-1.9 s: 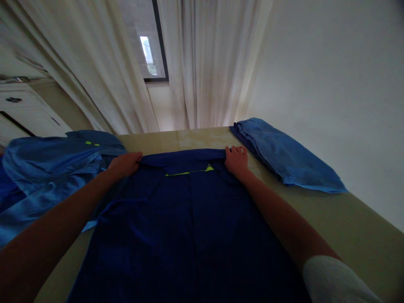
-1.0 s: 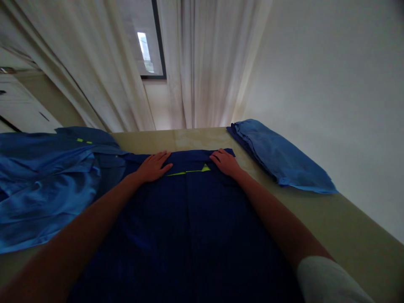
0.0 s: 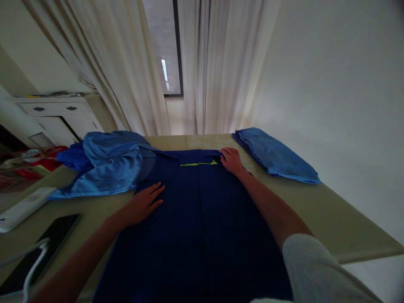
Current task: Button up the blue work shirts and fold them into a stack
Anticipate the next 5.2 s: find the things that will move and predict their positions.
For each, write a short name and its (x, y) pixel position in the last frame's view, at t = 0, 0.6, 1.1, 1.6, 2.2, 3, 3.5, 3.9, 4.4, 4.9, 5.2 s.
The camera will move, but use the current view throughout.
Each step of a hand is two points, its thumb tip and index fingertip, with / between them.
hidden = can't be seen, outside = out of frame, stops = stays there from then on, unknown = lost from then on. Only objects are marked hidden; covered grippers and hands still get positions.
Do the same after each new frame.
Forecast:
navy blue work shirt: (199, 206) (200, 218) (200, 213) (205, 247) (200, 186) (199, 224) (193, 211) (194, 219) (194, 224) stops
left hand: (161, 201)/(165, 188) outside outside (62, 255)/(99, 222) (138, 199)/(135, 201) (140, 210)/(137, 209) (130, 190)/(124, 189) unknown
right hand: (222, 157)/(219, 152) (295, 259)/(295, 250) (305, 280)/(310, 261) (378, 252)/(364, 240) (268, 187)/(272, 184) (259, 196)/(261, 187) (247, 175)/(252, 165) (287, 232)/(280, 212) (299, 245)/(290, 222) (250, 178)/(252, 179) (234, 180)/(236, 171)

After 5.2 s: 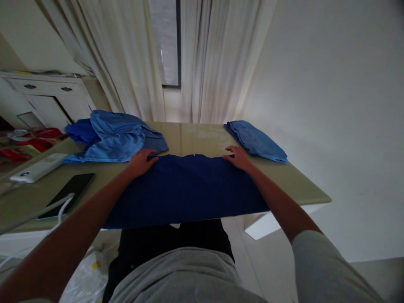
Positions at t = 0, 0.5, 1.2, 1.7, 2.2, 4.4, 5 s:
navy blue work shirt: (189, 189) (190, 186) (196, 205) (230, 194) (257, 134) stops
light blue shirt with yellow stripes: (120, 136) (120, 136) (120, 136) (120, 136) (120, 136) (183, 175) (183, 176)
left hand: (158, 157)/(156, 152) (168, 155)/(166, 156) (177, 162)/(171, 162) (209, 162)/(205, 164) (233, 157)/(231, 160) (155, 151)/(150, 153) (175, 144)/(172, 147)
right hand: (223, 155)/(225, 150) (214, 156)/(214, 156) (228, 177)/(231, 174) (271, 166)/(269, 166) (211, 135)/(211, 134) (208, 143)/(207, 143) (197, 157)/(196, 153)

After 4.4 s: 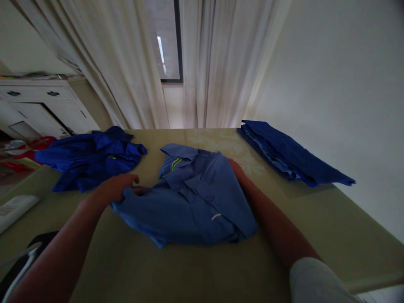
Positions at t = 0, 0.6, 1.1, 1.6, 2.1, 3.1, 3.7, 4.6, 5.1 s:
light blue shirt with yellow stripes: (189, 198) (190, 201) (191, 205) (176, 174) (172, 168) (176, 175) (181, 196) (190, 202) (202, 221)
left hand: (150, 185)/(145, 183) (177, 172)/(173, 172) (175, 168)/(174, 160) (181, 188)/(180, 178) (174, 173)/(175, 173) unknown
right hand: (221, 162)/(219, 159) (208, 188)/(206, 180) (213, 178)/(213, 178) (243, 153)/(240, 150) (215, 185)/(212, 174) (239, 145)/(239, 146) (230, 175)/(229, 163) (224, 176)/(224, 173) (228, 199)/(231, 198)

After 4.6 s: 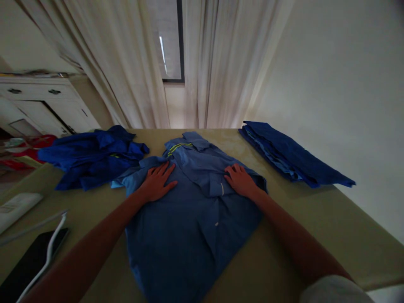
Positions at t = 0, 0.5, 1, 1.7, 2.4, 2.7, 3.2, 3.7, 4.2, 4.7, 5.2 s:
light blue shirt with yellow stripes: (193, 202) (205, 221) (201, 221) (201, 218) (202, 205) (204, 206) stops
left hand: (176, 181)/(174, 166) (191, 203)/(192, 197) (194, 204)/(188, 209) (197, 175)/(193, 171) (185, 148)/(184, 142) (191, 161)/(189, 155) (191, 161)/(189, 155) unknown
right hand: (226, 177)/(226, 173) (231, 199)/(233, 198) (197, 167)/(200, 165) (210, 159)/(207, 150) (226, 149)/(223, 142) (211, 161)/(208, 156) stops

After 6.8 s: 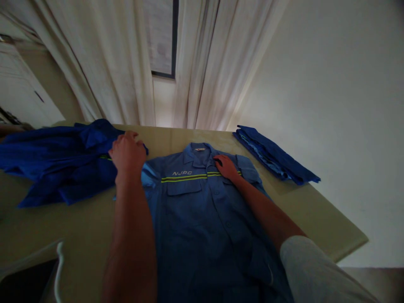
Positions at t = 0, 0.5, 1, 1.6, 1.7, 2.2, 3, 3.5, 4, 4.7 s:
light blue shirt with yellow stripes: (211, 210) (207, 212) (215, 218) (205, 211) (203, 211) (201, 213) (202, 220) stops
left hand: (143, 141)/(138, 136) (212, 171)/(204, 161) (209, 170)/(202, 160) (203, 159)/(199, 153) (202, 158)/(200, 155) (201, 178)/(198, 177) (202, 192)/(200, 189) (204, 197)/(200, 196) (208, 191)/(204, 191) (207, 191)/(211, 186)
right hand: (217, 162)/(213, 158) (222, 161)/(223, 156) (281, 171)/(281, 165) (247, 176)/(249, 168) (247, 176)/(249, 168) (250, 176)/(250, 168) (209, 192)/(207, 191) (211, 200)/(208, 197) (212, 198)/(210, 197) (214, 196)/(213, 194)

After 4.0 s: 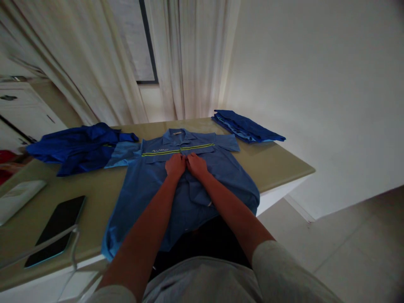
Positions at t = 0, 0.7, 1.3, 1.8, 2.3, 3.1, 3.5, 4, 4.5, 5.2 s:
light blue shirt with yellow stripes: (186, 181) (186, 179) (187, 180) (186, 178) (185, 180) (186, 179) (187, 179) (189, 176) (189, 169) (192, 173)
left hand: (184, 155)/(183, 157) (183, 154)/(187, 152) (190, 158)/(190, 165) (194, 158)/(188, 165) (191, 160)/(184, 168) (189, 161)/(190, 158) (189, 167)/(191, 162) (187, 159)/(181, 151) (187, 160)/(184, 150) (199, 159)/(197, 169)
right hand: (186, 158)/(187, 160) (188, 157)/(189, 157) (196, 150)/(193, 153) (190, 176)/(191, 174) (192, 172)/(193, 173) (196, 189)/(193, 190) (193, 189)/(193, 183) (193, 175)/(192, 171) (193, 165)/(193, 166) (198, 174)/(197, 176)

